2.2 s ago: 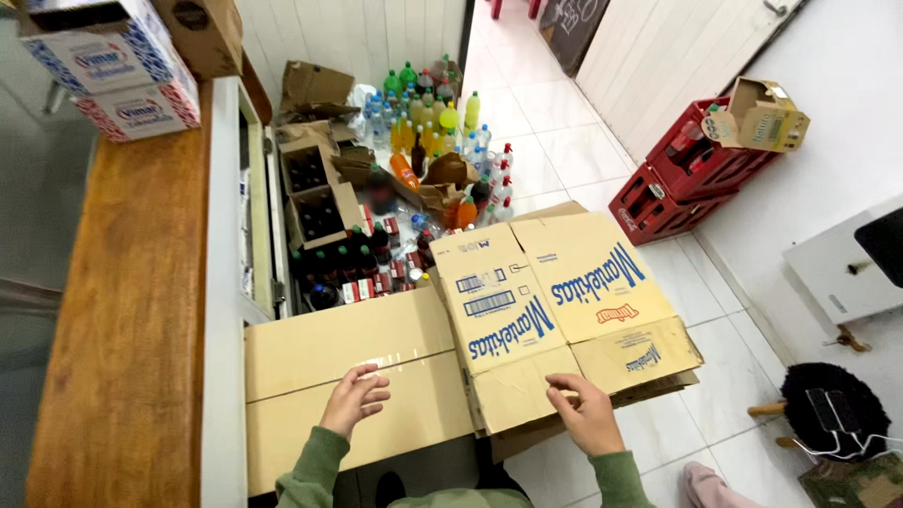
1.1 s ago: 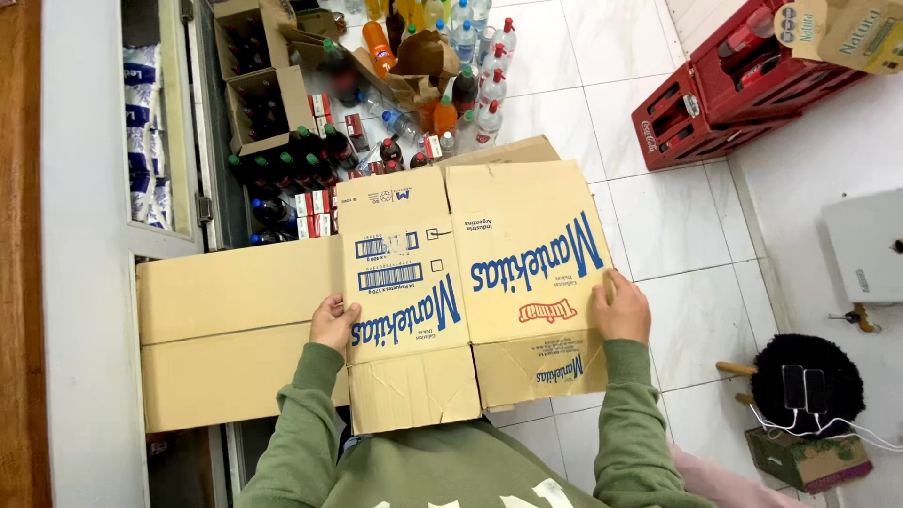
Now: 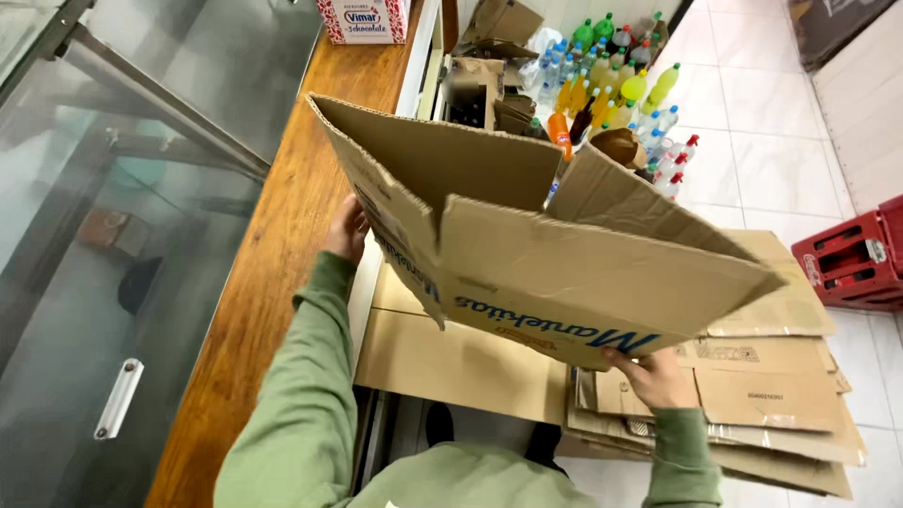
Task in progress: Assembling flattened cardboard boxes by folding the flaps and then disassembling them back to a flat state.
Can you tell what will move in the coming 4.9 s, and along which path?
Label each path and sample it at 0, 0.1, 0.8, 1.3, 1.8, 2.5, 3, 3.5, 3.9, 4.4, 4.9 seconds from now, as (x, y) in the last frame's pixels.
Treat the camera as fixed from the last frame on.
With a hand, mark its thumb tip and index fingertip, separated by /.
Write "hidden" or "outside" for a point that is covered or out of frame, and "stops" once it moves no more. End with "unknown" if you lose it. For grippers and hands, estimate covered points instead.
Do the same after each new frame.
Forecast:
Mantekitas cardboard box: (522, 240) (500, 237) (446, 291) (419, 296) (442, 291) (456, 286) (459, 314) (457, 320) (456, 316) (450, 289) (439, 286)
left hand: (355, 196)/(372, 197) (376, 215)/(359, 171) (349, 228)/(341, 197) (348, 234)/(390, 211) (362, 247)/(400, 214) (419, 222)/(395, 182) (411, 303)/(396, 295) (462, 314)/(503, 310) (451, 292)/(475, 294) (396, 276)/(369, 257) (364, 270)/(363, 265)
right hand: (607, 351)/(605, 338) (582, 350)/(578, 335) (523, 352)/(548, 285) (521, 406)/(527, 404) (529, 323)/(544, 334) (484, 276)/(530, 239) (539, 309)/(567, 268) (540, 306)/(566, 261) (509, 308)/(538, 268) (523, 304)/(529, 296) (517, 316)/(521, 294)

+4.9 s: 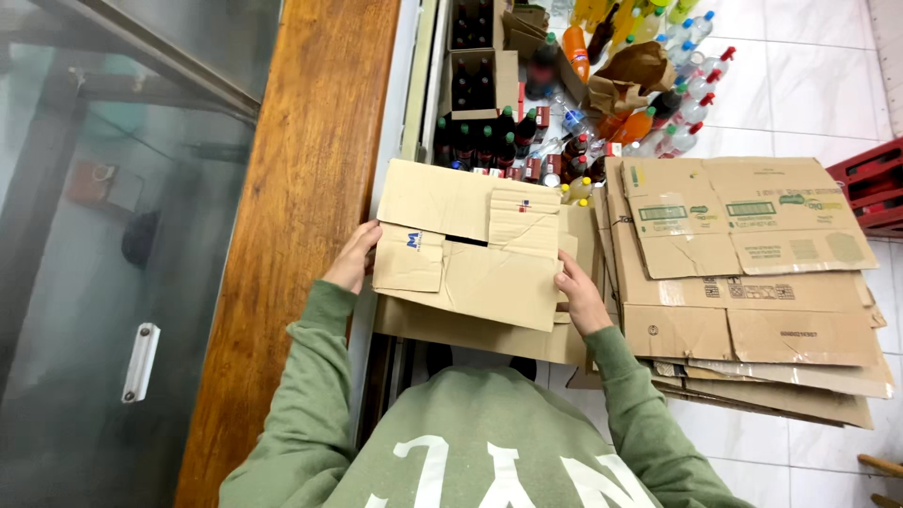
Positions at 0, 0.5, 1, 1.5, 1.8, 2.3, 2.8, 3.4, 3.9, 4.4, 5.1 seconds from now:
Mantekitas cardboard box: (468, 246) (501, 253) (491, 261) (506, 206) (506, 221) (499, 229) (520, 250) (521, 269) (497, 250) (492, 269) (508, 260)
left hand: (380, 226)/(377, 219) (444, 255)/(415, 221) (413, 296)/(385, 233) (374, 226)/(398, 207) (413, 260)/(417, 247) (393, 183)/(394, 161) (447, 216)/(434, 207) (463, 198)/(435, 214) (432, 194)/(421, 185) (440, 216)/(424, 222) (439, 224)/(445, 198)
right hand: (551, 272)/(551, 246) (570, 243)/(573, 238) (597, 251)/(578, 235) (613, 255)/(608, 212) (548, 304)/(582, 270) (537, 316)/(540, 303) (528, 316)/(536, 266) (577, 370)/(580, 363) (562, 357)/(570, 337) (589, 355)/(592, 351) (517, 267)/(563, 217)

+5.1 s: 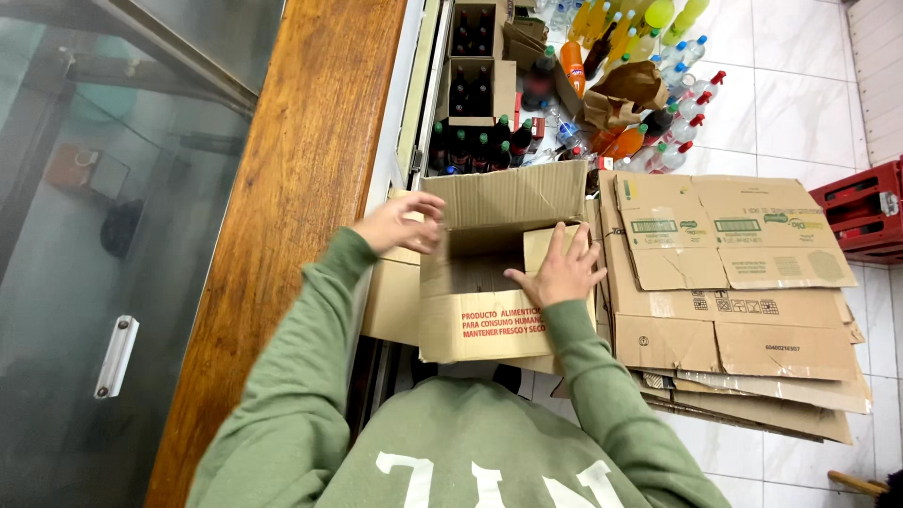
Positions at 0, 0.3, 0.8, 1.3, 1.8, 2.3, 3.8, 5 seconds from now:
Mantekitas cardboard box: (505, 268) (509, 263) (503, 264) (501, 254) (519, 268) (519, 279) (514, 259) outside
left hand: (439, 229)/(445, 204) (466, 251)/(457, 239) (460, 259)/(460, 255) (460, 244)/(432, 194) (442, 206)/(450, 216) (481, 261)/(518, 260) (455, 298)/(427, 261) outside
right hand: (513, 276)/(560, 228) (524, 276)/(567, 219) (540, 235)/(554, 225) (551, 239)/(567, 204) (594, 235)/(611, 194) (587, 236)/(602, 198) (580, 275)/(577, 252) outside/(187, 470)

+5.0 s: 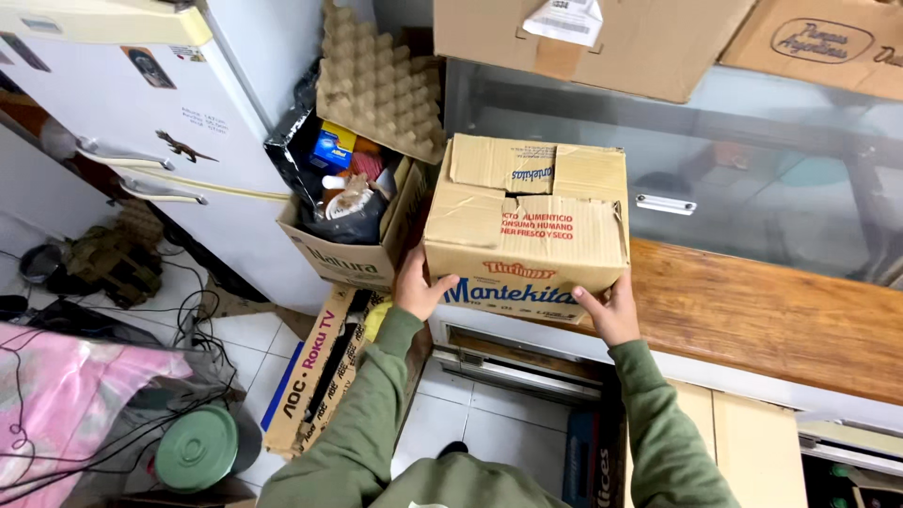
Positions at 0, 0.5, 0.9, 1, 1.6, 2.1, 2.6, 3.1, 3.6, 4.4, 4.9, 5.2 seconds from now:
Mantekitas cardboard box: (528, 226) (515, 207) (516, 202) (589, 225) stops
left hand: (459, 278)/(431, 237) (424, 251)/(411, 218) (403, 253)/(407, 225) (406, 248)/(404, 233) (584, 446)/(590, 429) outside outside outside (727, 413)/(772, 422) (830, 454)/(831, 432) (799, 448)/(844, 467) (789, 446)/(799, 475)
right hand: (568, 291)/(612, 247) (575, 257)/(592, 230) (567, 261)/(574, 243) (572, 269)/(579, 249) outside outside outside outside outside outside outside outside

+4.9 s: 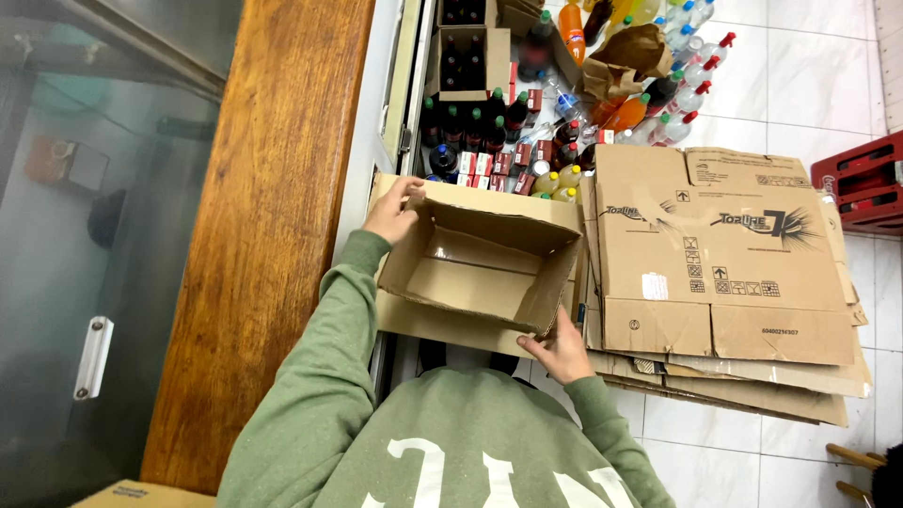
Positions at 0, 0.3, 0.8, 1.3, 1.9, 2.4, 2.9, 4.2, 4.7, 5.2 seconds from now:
small brown cardboard box with green print: (480, 264) (479, 272) (476, 272) (484, 268) (495, 259) (496, 270) (495, 276) (482, 252) (488, 259) (485, 264)
left hand: (411, 218)/(424, 185) (411, 232)/(434, 231) (399, 227)/(427, 212) (400, 226)/(429, 214) (458, 249)/(454, 218) (461, 252)/(456, 246) (452, 261)/(474, 253) (396, 263)/(409, 246) (428, 243)/(435, 237) (415, 248)/(448, 217)
right hand: (513, 344)/(548, 309) (511, 336)/(527, 301) (542, 344)/(548, 344) (545, 310)/(543, 287) (513, 256)/(555, 231) (568, 246)/(577, 238) (571, 239)/(577, 237) (518, 311)/(556, 267) (521, 312)/(541, 283) (518, 316)/(524, 321)

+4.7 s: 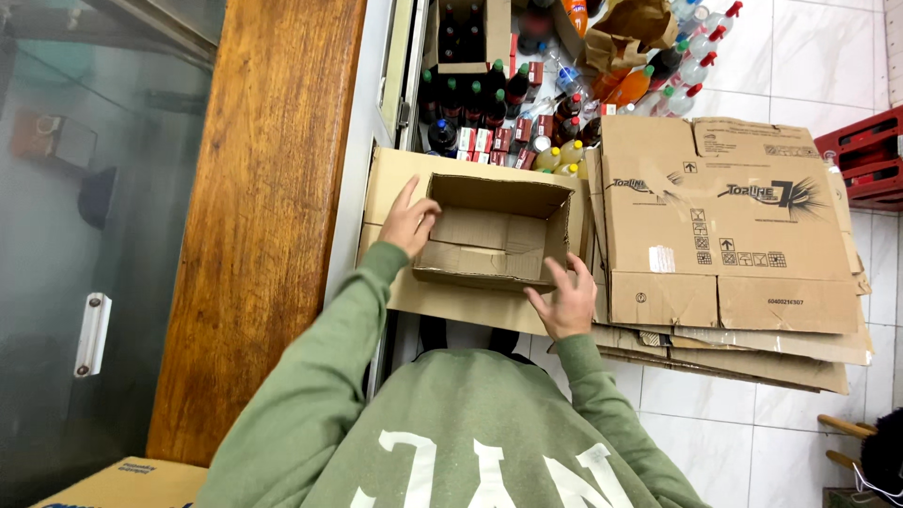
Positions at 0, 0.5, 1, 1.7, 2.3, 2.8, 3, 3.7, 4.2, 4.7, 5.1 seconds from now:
small brown cardboard box with green print: (494, 233) (491, 239) (498, 246) (501, 255) (500, 259) (498, 261) (502, 260) (502, 219) (451, 196) outside outside
left hand: (432, 217)/(440, 211) (419, 222)/(452, 190) (457, 223)/(456, 198) (471, 232)/(458, 191) (474, 228)/(460, 229) (465, 253)/(466, 248) (482, 265)/(477, 243) (433, 224)/(415, 213) (378, 272)/(331, 236) outside outside
right hand: (528, 286)/(548, 256) (525, 290)/(531, 295) (511, 248)/(553, 226) (528, 254)/(554, 228) (540, 251)/(548, 227) (563, 247)/(569, 231) (525, 258)/(544, 253) (557, 236)/(574, 207) (537, 181)/(535, 143) (340, 348)/(256, 340) outside

